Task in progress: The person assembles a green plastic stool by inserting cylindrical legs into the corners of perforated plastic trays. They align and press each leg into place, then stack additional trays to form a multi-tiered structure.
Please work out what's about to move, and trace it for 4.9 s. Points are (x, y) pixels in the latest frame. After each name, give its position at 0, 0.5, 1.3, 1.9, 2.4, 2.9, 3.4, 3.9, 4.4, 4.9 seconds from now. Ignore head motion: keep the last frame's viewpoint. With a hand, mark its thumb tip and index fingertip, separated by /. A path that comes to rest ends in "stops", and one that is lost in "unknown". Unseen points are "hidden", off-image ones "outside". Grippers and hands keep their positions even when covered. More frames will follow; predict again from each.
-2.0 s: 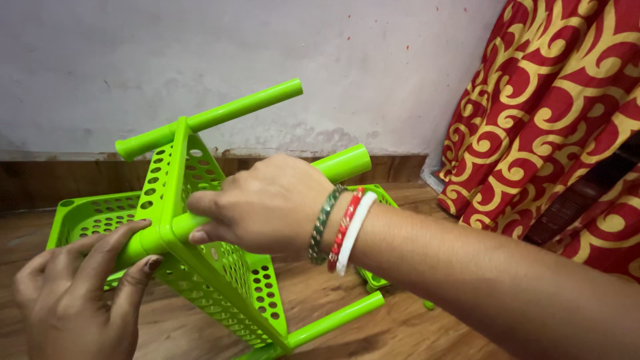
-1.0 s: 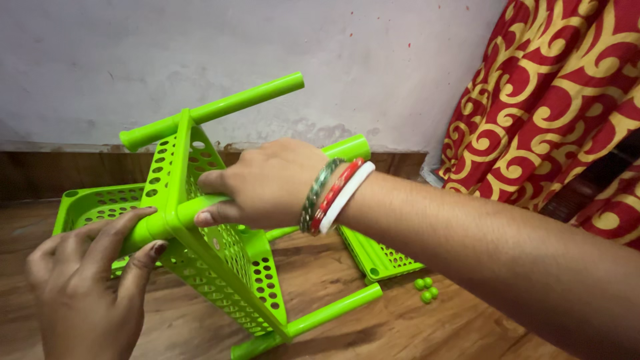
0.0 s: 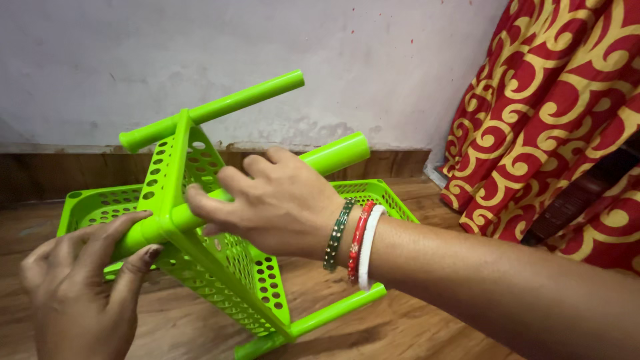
green perforated tray with legs: (213, 245) (213, 244) (218, 241) (217, 243) (213, 247) (224, 261) (226, 255) (258, 276) (261, 280) (273, 281)
green cylindrical leg: (272, 181) (276, 180) (272, 178) (272, 180) (264, 178) (262, 196) (263, 197) (215, 227) (150, 282) (166, 307)
left hand: (155, 252)/(138, 218) (156, 249)/(137, 215) (156, 247)/(137, 216) (154, 250)/(136, 220) (150, 248)/(135, 213) (158, 244)/(138, 212) (192, 259)/(128, 214) (180, 303)/(137, 283) (173, 342)/(142, 343) (190, 359)/(161, 354)
right hand: (204, 234)/(191, 190) (184, 224)/(203, 198) (197, 226)/(204, 196) (212, 226)/(244, 190) (204, 225)/(232, 191) (290, 207)/(305, 172) (284, 168)/(315, 169) (295, 196)/(296, 155) (306, 342)/(303, 312) (334, 331)/(330, 325)

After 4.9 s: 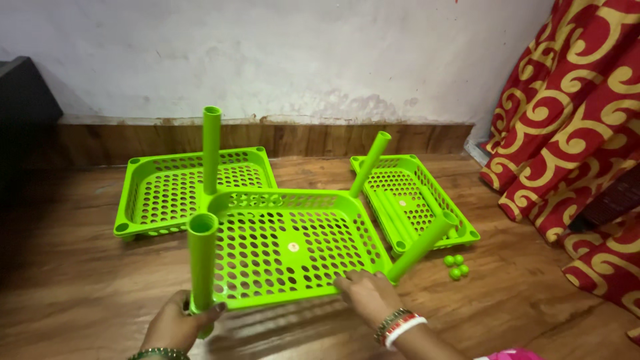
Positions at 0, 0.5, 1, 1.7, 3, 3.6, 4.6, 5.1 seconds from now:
green perforated tray with legs: (292, 247) (310, 257) (299, 261) (293, 249) (288, 229) (303, 249) stops
green cylindrical leg: (202, 264) (267, 276) (194, 291) stops
green perforated tray: (198, 192) (198, 192) (198, 192) (198, 192) (196, 146) (273, 80) (307, 165) (303, 182)
left hand: (222, 308)/(200, 302) (257, 329)/(237, 306) (226, 331)/(217, 314) (286, 245)/(258, 217) (285, 224)/(251, 190) (269, 214)/(208, 173) (185, 220)/(168, 206) (189, 227)/(174, 217)
right hand: (348, 295)/(344, 289) (357, 311)/(348, 291) (326, 303)/(322, 303) (286, 244)/(294, 236) (279, 160)/(288, 148) (375, 114)/(390, 99) (424, 180)/(428, 178) (412, 190)/(412, 194)

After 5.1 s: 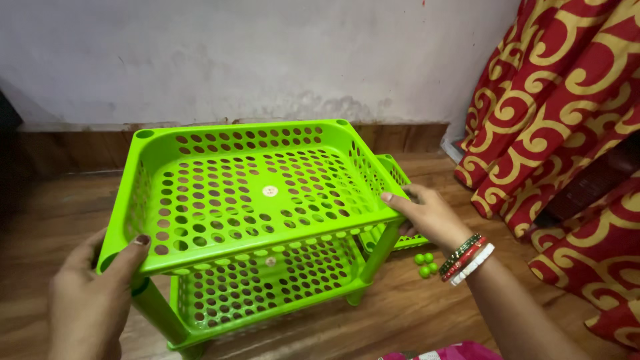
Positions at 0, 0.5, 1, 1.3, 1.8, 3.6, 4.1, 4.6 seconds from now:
green cylindrical leg: (160, 312) (160, 312) (146, 318) (155, 308) (153, 285) (145, 287) stops
green perforated tray: (268, 191) (267, 196) (270, 197) (266, 189) (262, 178) (271, 177) (264, 172) (264, 178)
left hand: (141, 243)/(126, 231) (114, 283)/(113, 272) (143, 291)/(138, 278) (131, 281)/(120, 267) (131, 257)/(122, 245) unknown
right hand: (386, 197)/(387, 200) (394, 204)/(394, 204) (395, 241)/(396, 219) (384, 233)/(386, 212) (369, 210)/(373, 197) (359, 218)/(368, 177) (366, 213)/(375, 175) (374, 177)/(371, 177)

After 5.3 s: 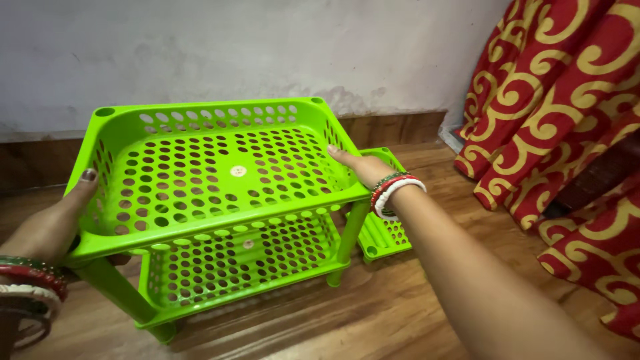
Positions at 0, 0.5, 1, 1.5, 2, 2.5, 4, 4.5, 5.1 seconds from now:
green perforated tray with legs: (248, 250) (248, 250) (248, 250) (248, 250) (248, 250) (248, 250) (239, 257) (251, 249) (273, 247)
green cylindrical leg: (115, 290) (115, 290) (115, 290) (115, 290) (115, 290) (115, 290) (114, 296) (108, 239) hidden
green perforated tray: (237, 172) (245, 170) (241, 175) (247, 166) (247, 166) (242, 167) (227, 176) (243, 167) (230, 152)
left hand: (90, 179)/(118, 211) (102, 195)/(101, 243) (95, 189)/(88, 224) (108, 158)/(62, 131) (100, 154)/(82, 130) (105, 162)/(60, 130) (48, 192)/(30, 185) (133, 211)/(92, 214) (195, 221)/(162, 189)
right hand: (331, 147)/(331, 168) (336, 172)/(346, 176) (331, 174)/(352, 175) (328, 119)/(377, 63) (317, 110)/(347, 59) (323, 156)/(338, 115) (340, 157)/(358, 138) (343, 187)/(339, 182) (357, 203)/(365, 184)

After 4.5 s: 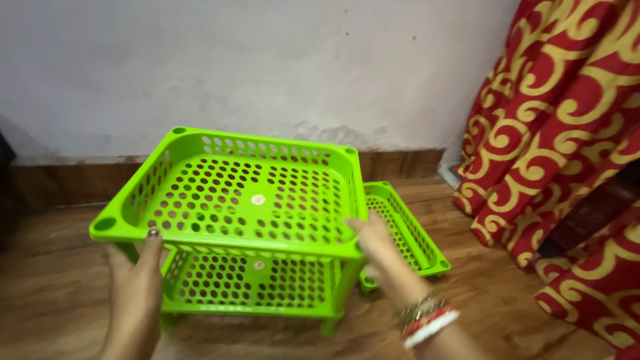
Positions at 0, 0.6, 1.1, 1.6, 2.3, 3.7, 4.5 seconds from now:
green perforated tray with legs: (258, 272) (279, 271) (287, 264) (301, 269) stops
green perforated tray: (256, 199) (246, 184) (250, 184) (261, 184) (271, 183) (266, 185) (260, 188)
left hand: (157, 232)/(121, 233) (209, 243)/(182, 213) (293, 221)/(274, 186) (332, 227)/(328, 197) (329, 230)/(330, 201) (322, 241)/(328, 207) (314, 240)/(309, 236)
right hand: (345, 217)/(341, 213) (356, 234)/(365, 216) (332, 242)/(342, 216) (334, 237)/(339, 224) (332, 234)/(338, 225) (331, 241)/(334, 231) (317, 173)/(341, 149)

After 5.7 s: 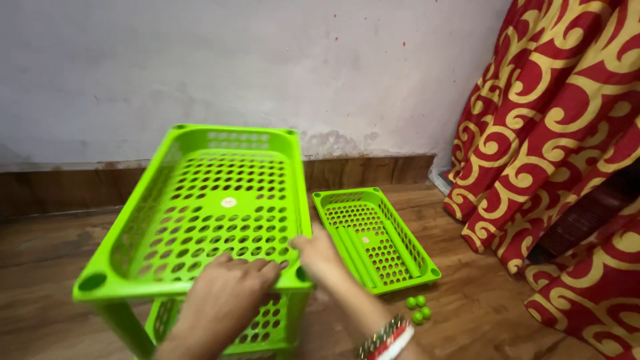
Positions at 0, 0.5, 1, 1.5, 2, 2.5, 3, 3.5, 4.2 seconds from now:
green perforated tray with legs: (235, 315) (244, 275) (244, 278) (252, 281) stops
green perforated tray: (227, 203) (235, 195) (226, 205) (211, 207) (210, 208) (215, 213) (211, 216) (215, 214) (214, 222)
left hand: (268, 294)/(266, 280) (102, 267)/(127, 247) (160, 266)/(170, 225) (175, 272)/(199, 236) (323, 236)/(321, 213) (317, 241)/(330, 211) (321, 250)/(322, 212) (323, 254)/(296, 245) (321, 256)/(295, 245)
right hand: (290, 240)/(288, 231) (204, 271)/(245, 245) (353, 223)/(344, 184) (348, 237)/(345, 202) (315, 257)/(315, 240) (312, 256)/(314, 247) (337, 242)/(330, 217) (299, 166)/(326, 134) (290, 189)/(309, 155)

